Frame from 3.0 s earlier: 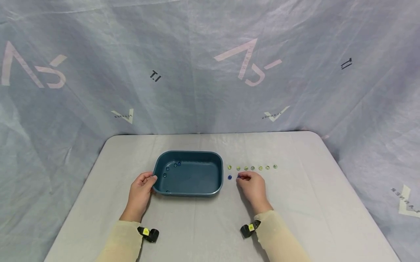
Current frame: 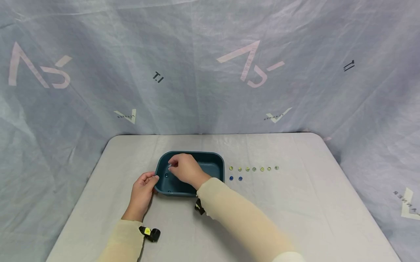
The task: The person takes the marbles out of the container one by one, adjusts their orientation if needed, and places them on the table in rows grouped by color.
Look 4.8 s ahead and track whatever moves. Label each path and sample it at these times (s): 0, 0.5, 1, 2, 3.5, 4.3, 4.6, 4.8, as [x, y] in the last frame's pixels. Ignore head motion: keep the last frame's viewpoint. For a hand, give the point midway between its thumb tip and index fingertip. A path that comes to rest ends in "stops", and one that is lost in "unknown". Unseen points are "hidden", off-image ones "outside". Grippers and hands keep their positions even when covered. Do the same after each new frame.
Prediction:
gray-blue glass marble: [167, 175] [167, 175] [166, 176] [167, 175] [196, 179] [233, 168] [243, 169] [248, 169]
right hand: [169, 167] [167, 173] [166, 174] [168, 177] [195, 179] [233, 170] [244, 170] [249, 170]

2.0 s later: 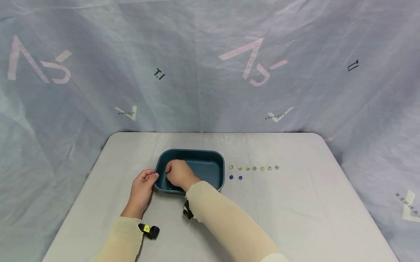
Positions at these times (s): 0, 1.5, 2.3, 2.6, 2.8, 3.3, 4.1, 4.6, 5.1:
gray-blue glass marble: [167, 173] [196, 177] [234, 167] [244, 168] [249, 168] [251, 170] [249, 177] stops
right hand: [167, 175] [195, 178] [234, 169] [244, 169] [249, 169] [252, 172] [249, 178] stops

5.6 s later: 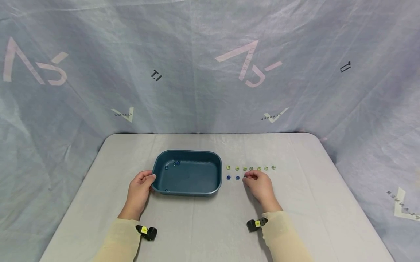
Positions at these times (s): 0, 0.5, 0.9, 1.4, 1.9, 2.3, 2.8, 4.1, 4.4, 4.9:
right hand: [246, 178] [246, 178] [250, 175] [229, 170] [201, 170] [184, 162] [177, 159] [179, 163] [178, 167] [179, 169]

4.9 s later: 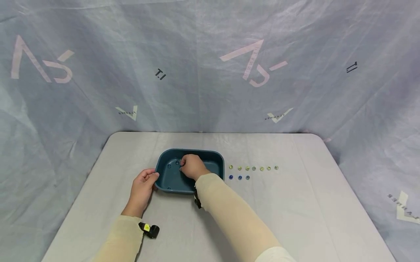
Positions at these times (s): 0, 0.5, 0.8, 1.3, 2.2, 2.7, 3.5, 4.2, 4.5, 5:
blue glass marble: [182, 164] [180, 170] [180, 171] [186, 171] [211, 175] [236, 177] [266, 174] [258, 175] stops
right hand: [182, 168] [180, 171] [180, 174] [185, 173] [210, 177] [236, 178] [266, 175] [258, 177] stops

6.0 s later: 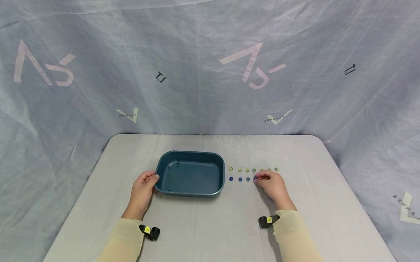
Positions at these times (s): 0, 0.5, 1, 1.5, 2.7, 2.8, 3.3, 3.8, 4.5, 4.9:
right hand: [257, 180] [259, 177] [247, 169] [209, 173] [173, 162] [173, 162] [176, 163] [176, 165] [177, 169] [176, 168]

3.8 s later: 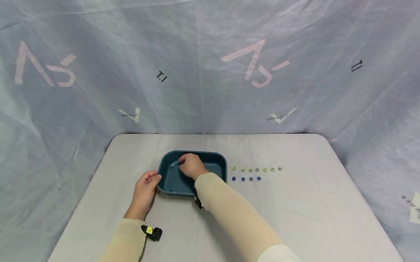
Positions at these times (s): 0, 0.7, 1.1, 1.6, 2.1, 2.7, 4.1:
dark teal glass marble: [179, 164] [179, 167] [179, 166] [184, 164] [193, 167] [213, 174] [272, 178]
right hand: [178, 165] [179, 169] [178, 168] [184, 168] [192, 169] [212, 175] [273, 180]

